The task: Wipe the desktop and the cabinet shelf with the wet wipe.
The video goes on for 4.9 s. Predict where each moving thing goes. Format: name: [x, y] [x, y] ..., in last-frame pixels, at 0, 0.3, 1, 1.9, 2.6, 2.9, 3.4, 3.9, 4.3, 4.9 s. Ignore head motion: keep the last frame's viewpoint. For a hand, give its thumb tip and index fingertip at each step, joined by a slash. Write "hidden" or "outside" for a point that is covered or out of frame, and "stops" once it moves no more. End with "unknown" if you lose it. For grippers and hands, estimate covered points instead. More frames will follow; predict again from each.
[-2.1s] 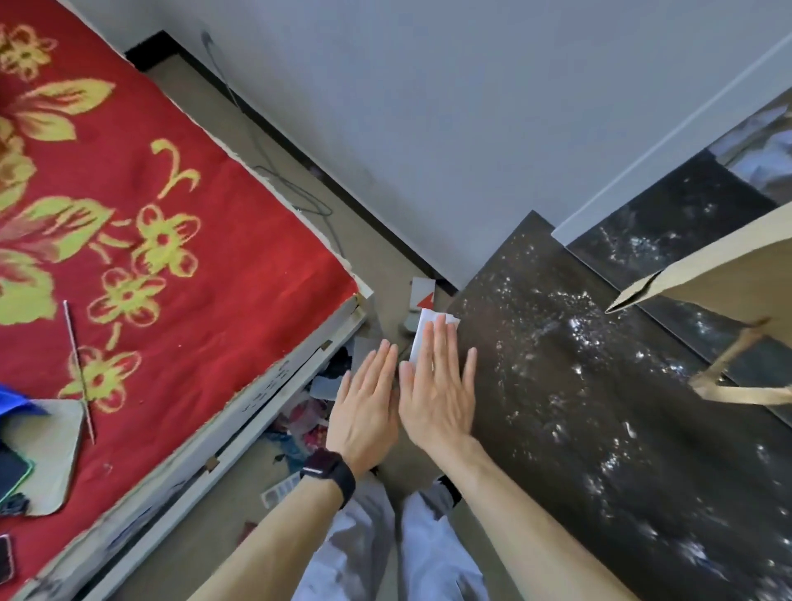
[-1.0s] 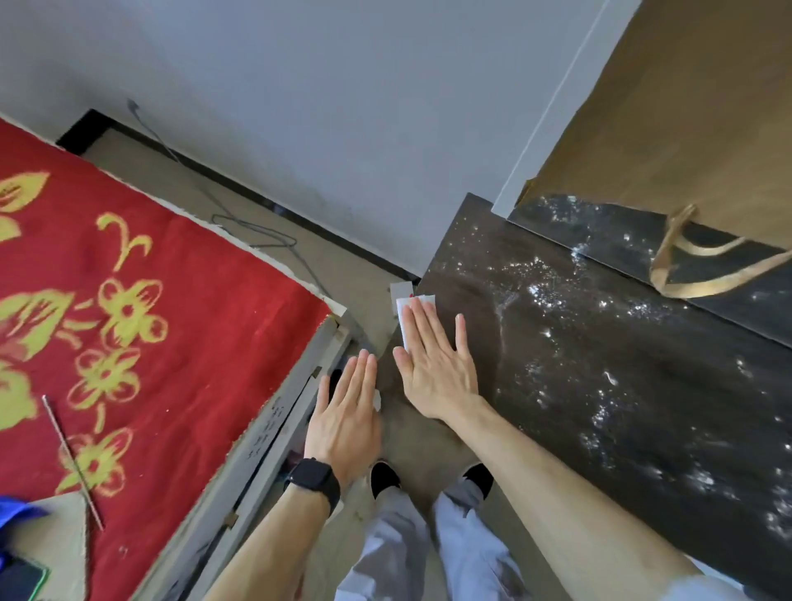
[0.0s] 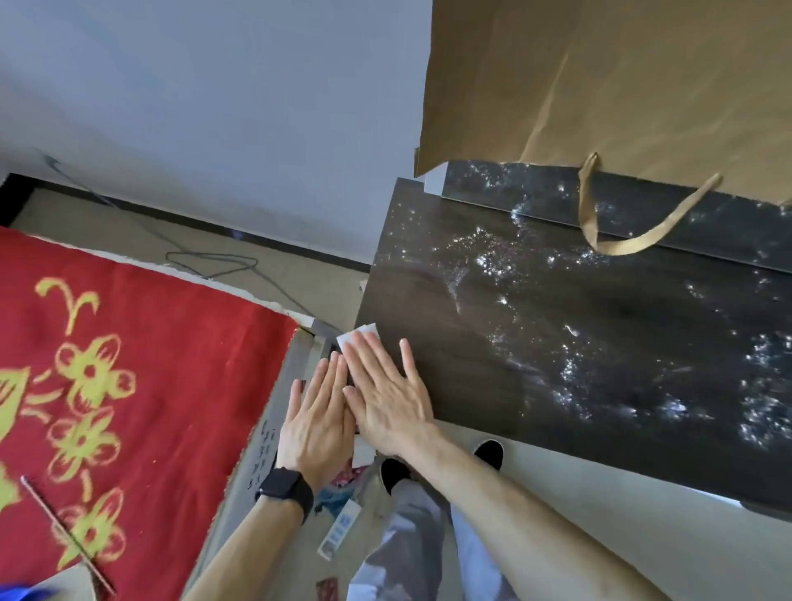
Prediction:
white folded wet wipe: [360, 342] [484, 303] [462, 245] [553, 239] [546, 258] [513, 229] [555, 233] [582, 246] [517, 282] [564, 329]
left hand: [349, 399]/[341, 359] [355, 370]/[341, 333] [373, 339]/[350, 307] [416, 322]/[406, 283] [420, 319]/[405, 280] [420, 319]/[405, 280] [420, 319]/[405, 279] [417, 321]/[402, 282] [415, 322]/[401, 283] [389, 377]/[382, 336]
right hand: [353, 383]/[355, 340] [464, 333]/[483, 295] [442, 272]/[462, 239] [520, 254]/[552, 232] [539, 253]/[573, 231] [475, 244]/[493, 219] [524, 242]/[559, 228] [550, 253]/[576, 230] [488, 304]/[505, 273] [530, 344]/[558, 322]

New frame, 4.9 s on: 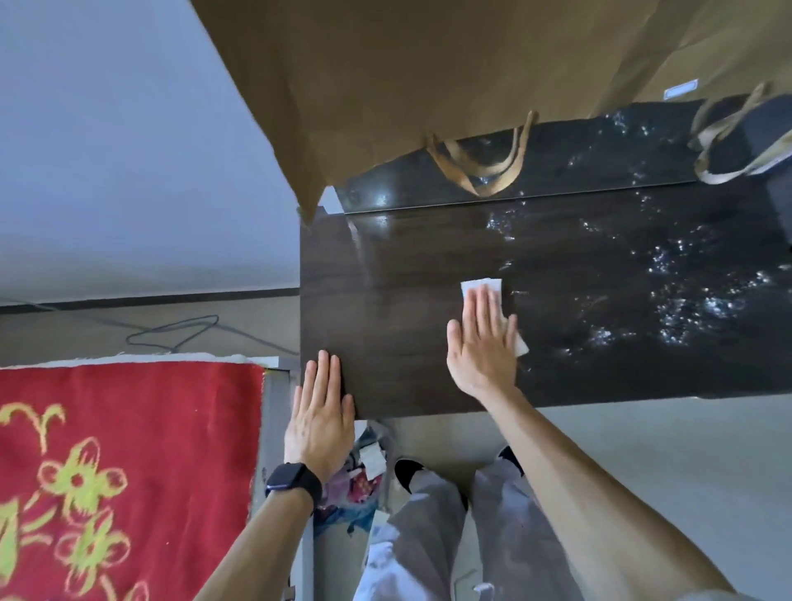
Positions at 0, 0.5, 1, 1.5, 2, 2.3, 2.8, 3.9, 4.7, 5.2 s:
white folded wet wipe: [485, 299] [520, 337] [509, 332] [337, 315] [432, 349] [614, 342] [657, 311] [585, 246] [539, 231] [584, 220]
left hand: [344, 394]/[327, 359] [346, 423]/[332, 390] [349, 424]/[333, 389] [318, 433]/[304, 392] [375, 404]/[360, 370] [461, 392]/[449, 353] [463, 388]/[446, 351] [445, 334]/[429, 301] [453, 325]/[429, 295] [486, 328]/[470, 292]
right hand: [459, 322]/[480, 293] [488, 359]/[511, 330] [484, 363]/[498, 329] [329, 350]/[325, 318] [422, 383]/[424, 344] [581, 366]/[600, 337] [632, 337]/[645, 306] [557, 272]/[576, 242] [509, 254]/[521, 228] [560, 238]/[577, 211]

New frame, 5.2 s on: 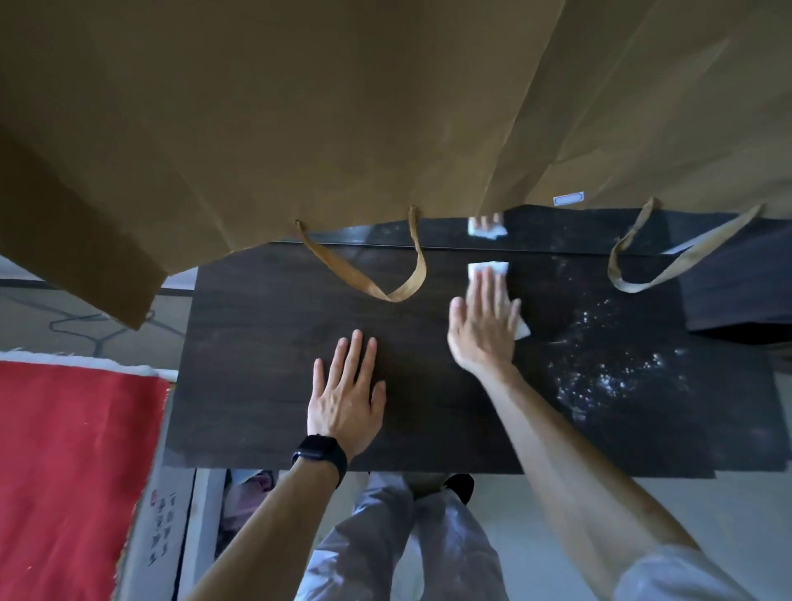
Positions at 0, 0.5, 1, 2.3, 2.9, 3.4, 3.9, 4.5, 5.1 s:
white folded wet wipe: [491, 281] [606, 284] [671, 280] [645, 338] [530, 350] [536, 342] [555, 378] [666, 395] [659, 415]
left hand: [377, 382]/[368, 341] [418, 369]/[400, 331] [492, 381]/[466, 339] [489, 410]/[469, 361] [440, 438]/[429, 388] [435, 438]/[427, 390] [442, 444]/[426, 391] [448, 439]/[427, 389] [449, 439]/[427, 389]
right hand: [464, 297]/[488, 270] [572, 283]/[594, 272] [640, 282]/[666, 270] [617, 356]/[636, 326] [530, 378]/[512, 346] [515, 324]/[558, 322] [524, 393]/[540, 344] [616, 389]/[646, 371] [611, 408]/[643, 389]

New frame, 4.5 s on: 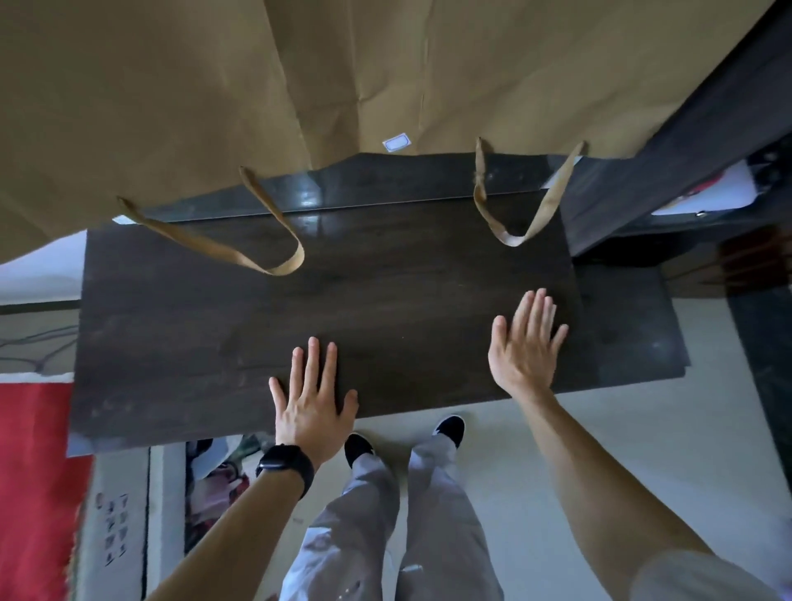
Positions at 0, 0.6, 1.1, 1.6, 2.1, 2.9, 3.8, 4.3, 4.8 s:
white folded wet wipe: [548, 316] [543, 335] [383, 306] [402, 282] [427, 325] [408, 287] [210, 397] [131, 344] [278, 342]
left hand: [351, 387]/[327, 344] [352, 387]/[327, 344] [303, 386]/[290, 348] [329, 367]/[313, 331] [339, 367]/[315, 333] [321, 376]/[311, 340] [134, 457]/[95, 434] [136, 471]/[98, 424] [142, 476]/[95, 435]
right hand: [503, 317]/[533, 298] [500, 335]/[531, 315] [352, 336]/[361, 299] [366, 308]/[379, 273] [388, 350]/[410, 317] [375, 309]/[388, 276] [244, 433]/[226, 395] [147, 381]/[139, 343] [268, 392]/[284, 346]

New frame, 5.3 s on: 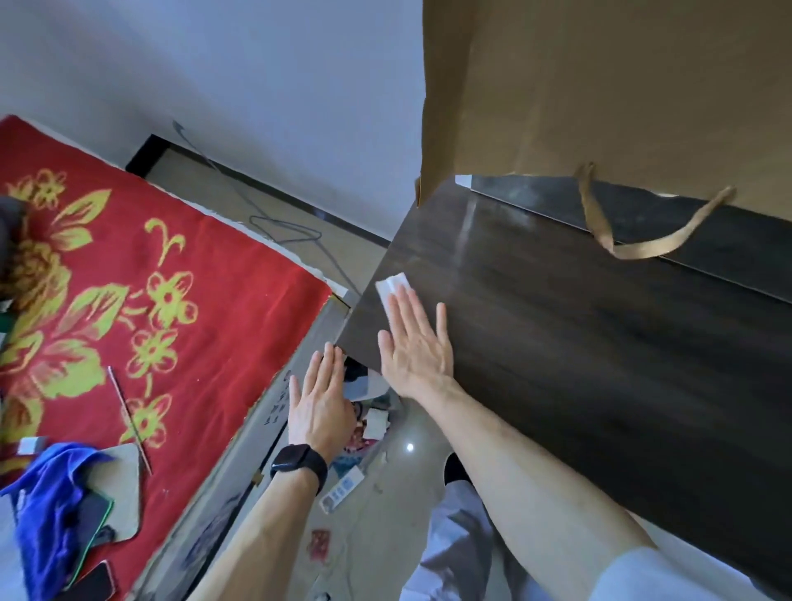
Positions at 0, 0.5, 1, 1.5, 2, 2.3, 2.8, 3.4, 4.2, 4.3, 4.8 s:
white folded wet wipe: [394, 292] [707, 457] [673, 426] [395, 352] [471, 355] [567, 316] [449, 329] [365, 367] [743, 535] [755, 540] outside
left hand: [339, 394]/[331, 344] [464, 416]/[469, 372] [451, 408]/[447, 364] [344, 387]/[348, 338] [354, 384]/[349, 335] [357, 385]/[348, 335] [358, 389]/[349, 335] [343, 391]/[347, 333] [507, 450]/[544, 396] [539, 459]/[580, 407] [678, 497]/[693, 441]
right hand: [387, 327]/[398, 292] [643, 474]/[704, 467] [638, 459]/[683, 435] [401, 401]/[400, 358] [511, 360]/[480, 347] [598, 331]/[582, 318] [465, 341]/[450, 337] [379, 362]/[373, 367] [758, 574]/[758, 558] [778, 581]/[778, 568] outside

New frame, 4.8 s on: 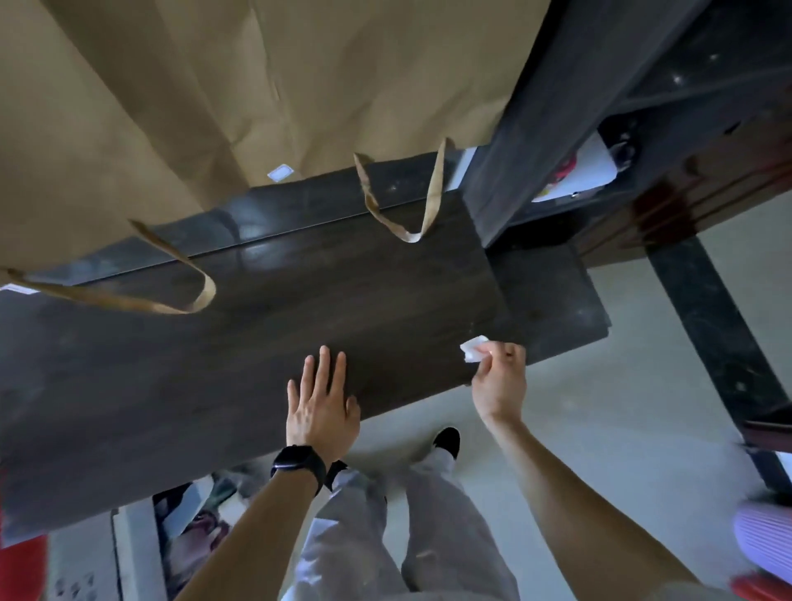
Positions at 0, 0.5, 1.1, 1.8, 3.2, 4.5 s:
white folded wet wipe: [475, 349] [426, 369] [436, 356] [459, 309] [523, 415] [533, 479]
left hand: [350, 393]/[336, 351] [389, 375]/[357, 343] [392, 377]/[357, 340] [392, 366]/[362, 335] [506, 447]/[514, 421] [534, 472]/[519, 463]
right hand: [488, 366]/[480, 355] [452, 383]/[438, 364] [436, 403]/[430, 359] [444, 346]/[457, 306] [534, 440]/[534, 427] [532, 488]/[534, 489]

